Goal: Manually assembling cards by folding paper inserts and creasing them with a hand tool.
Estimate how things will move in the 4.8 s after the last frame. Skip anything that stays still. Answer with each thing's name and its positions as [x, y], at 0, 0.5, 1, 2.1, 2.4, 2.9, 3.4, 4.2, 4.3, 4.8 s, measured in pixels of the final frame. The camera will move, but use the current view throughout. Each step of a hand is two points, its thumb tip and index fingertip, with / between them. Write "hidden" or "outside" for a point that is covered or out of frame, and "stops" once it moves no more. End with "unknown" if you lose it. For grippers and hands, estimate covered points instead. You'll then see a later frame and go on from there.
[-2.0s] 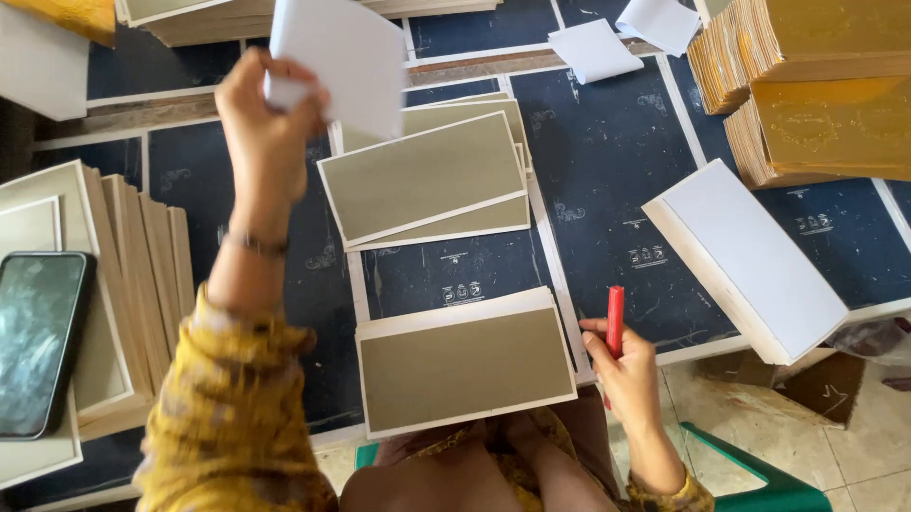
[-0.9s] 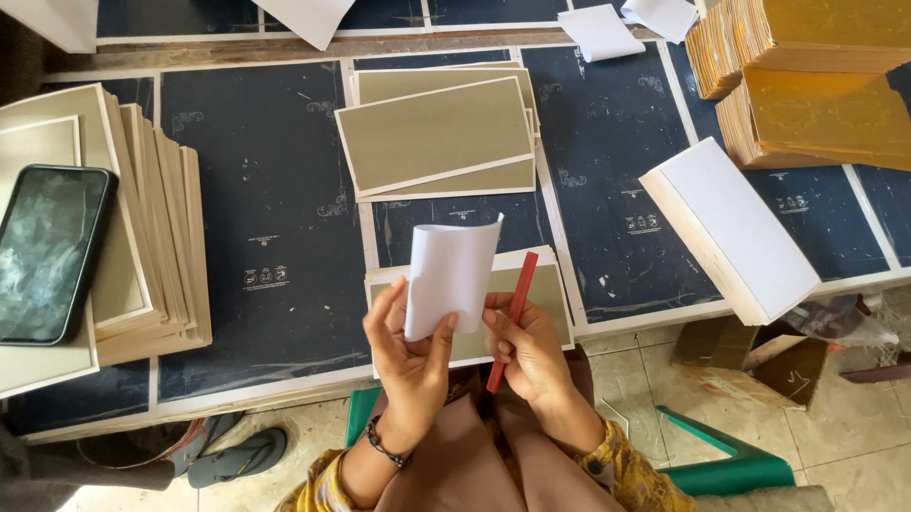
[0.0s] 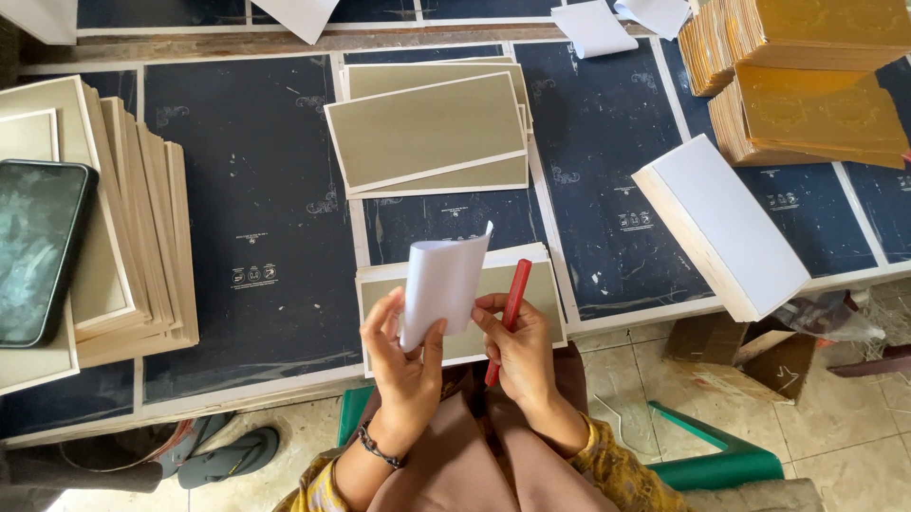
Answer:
red creasing tool: [508, 320] [517, 270] [594, 328] [587, 324] [586, 326] [583, 328] [616, 319] [379, 293] [426, 276] [381, 284]
white paper insert: [444, 287] [531, 345] [454, 316] [456, 317] [456, 317] [455, 318] [455, 309] stops
left hand: [437, 329]/[394, 299] [468, 324]/[461, 315] [361, 354]/[356, 350] [365, 354]/[360, 351] [365, 355]/[359, 353] [356, 365]/[372, 346] [476, 360]/[476, 299] [390, 356]/[369, 286] stops
right hand: [476, 310]/[476, 308] [524, 331]/[533, 313] [563, 329]/[568, 324] [559, 331]/[564, 333] [558, 333]/[564, 333] [557, 335]/[565, 332] [610, 304]/[615, 280] [395, 320]/[383, 292] [445, 305]/[426, 265] [393, 316]/[382, 281]

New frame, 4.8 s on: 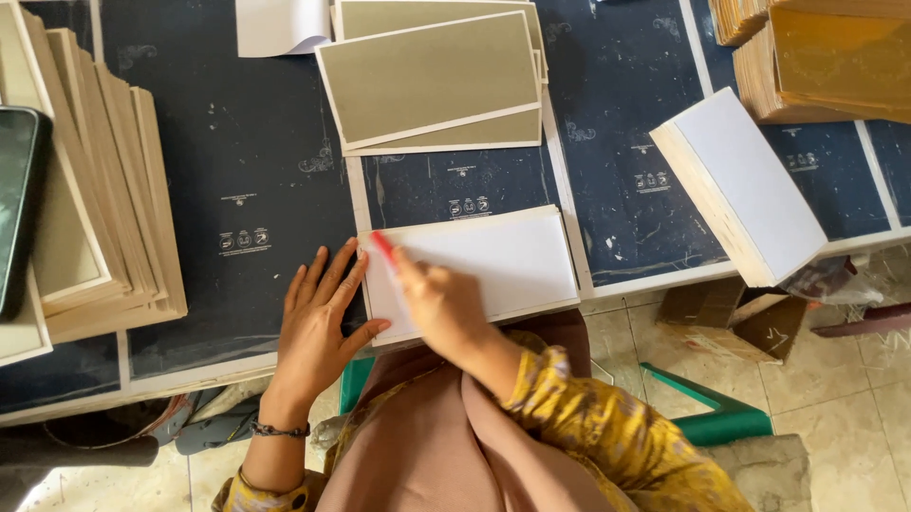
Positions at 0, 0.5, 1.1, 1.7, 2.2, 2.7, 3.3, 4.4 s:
red creasing tool: [384, 249] [367, 299] [418, 259] [485, 242] [638, 260] [567, 268] [580, 267] [547, 273]
white paper insert: hidden hidden outside outside outside outside outside [487, 259]
olive card with white border: [428, 80] [428, 80] [428, 80] [430, 75] [458, 185] [474, 276] [432, 311] [432, 311]
left hand: [393, 324]/[368, 256] [390, 301]/[371, 242] [418, 316]/[387, 248] [356, 107]/[312, 95] [340, 205]/[322, 198] [366, 268]/[348, 258] outside [496, 313]/[449, 268]
right hand: [398, 283]/[386, 245] [396, 336]/[372, 311] [434, 290]/[425, 260] [492, 275]/[490, 243] [643, 235]/[618, 236] [543, 321]/[567, 256] [562, 280]/[569, 251] [509, 261]/[517, 267]

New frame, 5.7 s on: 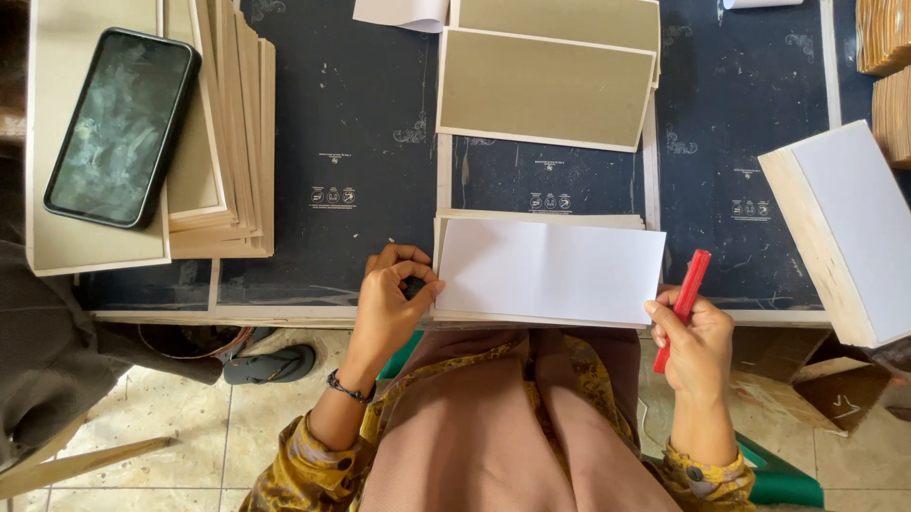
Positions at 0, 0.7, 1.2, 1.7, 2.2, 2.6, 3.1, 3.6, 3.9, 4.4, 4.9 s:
red creasing tool: [682, 309] [680, 306] [687, 293] [578, 250] [634, 237] [544, 210] [458, 267] [493, 242] [650, 244] [672, 277] [673, 276]
white paper insert: [549, 272] [531, 275] stops
olive card with white border: [544, 90] [544, 90] [544, 90] [544, 90] [544, 90] [544, 90] [544, 90] [544, 90] [544, 90] [560, 77] [585, 42]
left hand: [438, 286]/[435, 286] [433, 288]/[431, 285] [465, 296]/[480, 282] [463, 306]/[462, 235] [465, 316]/[457, 231] [466, 313]/[449, 235] [450, 290]/[454, 230] [462, 302]/[456, 232] [450, 251]/[446, 238] [515, 131]/[518, 74] [521, 75]/[519, 76]
right hand: [643, 300]/[654, 299] [639, 306]/[648, 311] [640, 309]/[668, 304] [584, 280]/[582, 238] [627, 259]/[635, 231] [551, 245]/[550, 209] [488, 305]/[460, 260] [501, 275]/[499, 239] [639, 271]/[653, 241] [678, 260]/[687, 241] [680, 259]/[689, 240]

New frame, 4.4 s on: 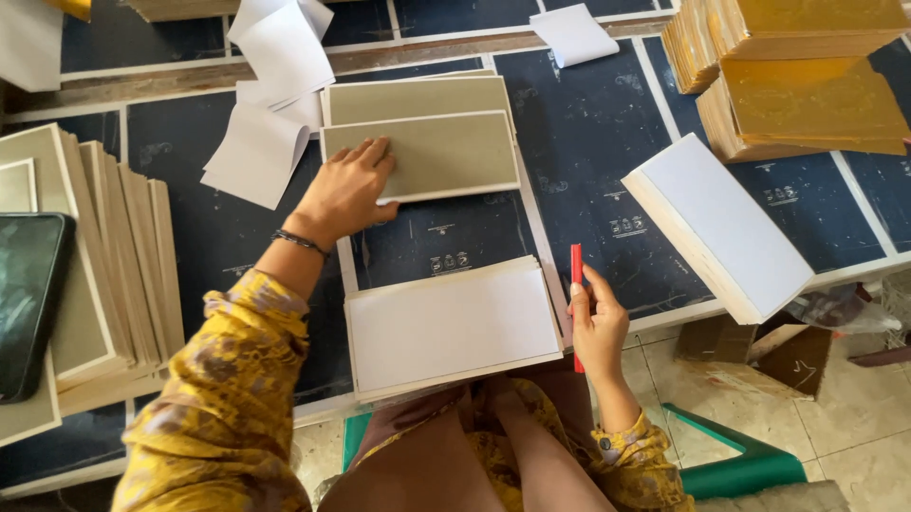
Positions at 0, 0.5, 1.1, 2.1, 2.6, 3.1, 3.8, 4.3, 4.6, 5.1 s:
red creasing tool: [576, 302] [577, 301] [576, 302] [611, 314] [570, 316] [605, 333] [501, 342] [511, 296] [597, 334] [590, 336]
white paper insert: [256, 154] [256, 154] [256, 154] [256, 154] [256, 154] [242, 146] [442, 318] [528, 383] [463, 308] [463, 320]
olive card with white border: [423, 158] [429, 130] [429, 135] [462, 302] [358, 371] [358, 371] [358, 371] [358, 371] [358, 371] hidden
left hand: [405, 207]/[393, 159] [396, 160]/[395, 161] [396, 186]/[395, 107] [420, 354]/[448, 322] [317, 180]/[302, 147] [221, 150]/[189, 143] [411, 359]/[382, 342] [464, 360]/[457, 363] [338, 347]/[332, 351] [353, 360]/[354, 365]
right hand: [576, 286]/[580, 267] [577, 285]/[580, 266] [575, 285]/[579, 268] [610, 286]/[592, 281] [553, 320]/[551, 302] [584, 314]/[579, 306] [472, 330]/[478, 323] [509, 303]/[497, 339] [566, 326]/[577, 320] [562, 330]/[571, 333]

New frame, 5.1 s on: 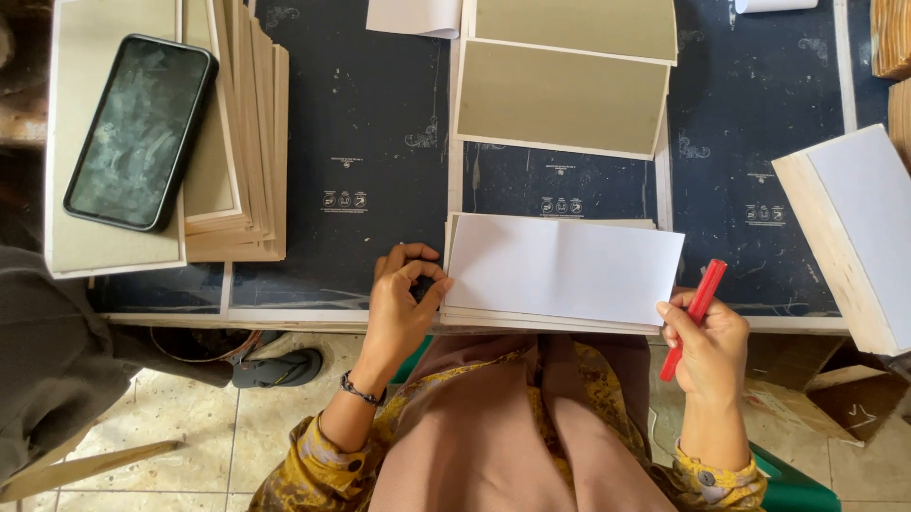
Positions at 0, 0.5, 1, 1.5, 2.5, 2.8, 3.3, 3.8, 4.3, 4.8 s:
red creasing tool: [692, 319] [691, 316] [687, 318] [497, 248] [546, 210] [536, 256] [548, 226] [614, 259] [665, 311] [667, 303]
olive card with white border: [561, 98] [561, 98] [561, 98] [561, 98] [561, 98] [561, 98] [561, 98] [587, 109] [568, 280] [561, 282]
left hand: [446, 280]/[445, 286] [444, 286]/[442, 284] [441, 285]/[438, 286] [462, 287]/[461, 254] [453, 270]/[453, 244] [499, 283]/[479, 223] [525, 180]/[534, 100] [545, 86]/[538, 67] [528, 236]/[534, 225] [442, 21]/[445, 5]
right hand: [661, 305]/[671, 310] [650, 306]/[661, 311] [649, 308]/[659, 312] [508, 274]/[500, 244] [550, 249]/[557, 211] [543, 300]/[538, 245] [551, 260]/[554, 223] [609, 287]/[617, 251] [619, 341]/[654, 298] [628, 324]/[658, 281]

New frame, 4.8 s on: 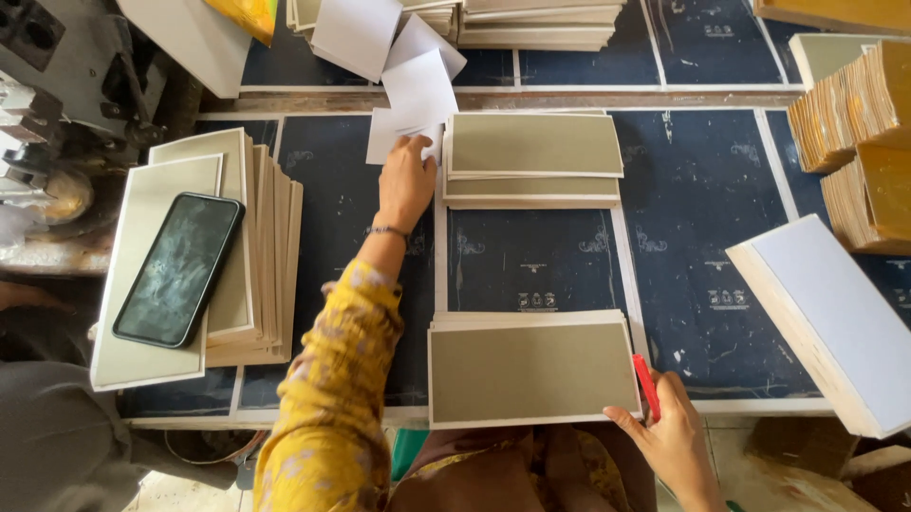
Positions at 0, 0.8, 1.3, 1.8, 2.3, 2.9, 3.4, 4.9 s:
red creasing tool: [646, 387] [659, 387] [620, 380] [576, 404] [580, 405] [684, 405] [672, 409] [668, 410]
white paper insert: [391, 135] [376, 133] [462, 293] [514, 371] [630, 438] [546, 364] [537, 373] [526, 377]
left hand: [426, 156]/[429, 144] [402, 159]/[403, 152] [411, 299]/[413, 304] [481, 379]/[494, 384] [570, 424]/[570, 387] [439, 381]/[435, 385] [435, 392]/[433, 395] [584, 446]/[562, 358]
right hand: [611, 409]/[636, 365] [620, 405]/[645, 380] [582, 367]/[578, 356] [548, 384]/[555, 377] [553, 390]/[555, 389] [662, 390]/[667, 398] [648, 397]/[653, 403] [634, 396]/[659, 391]

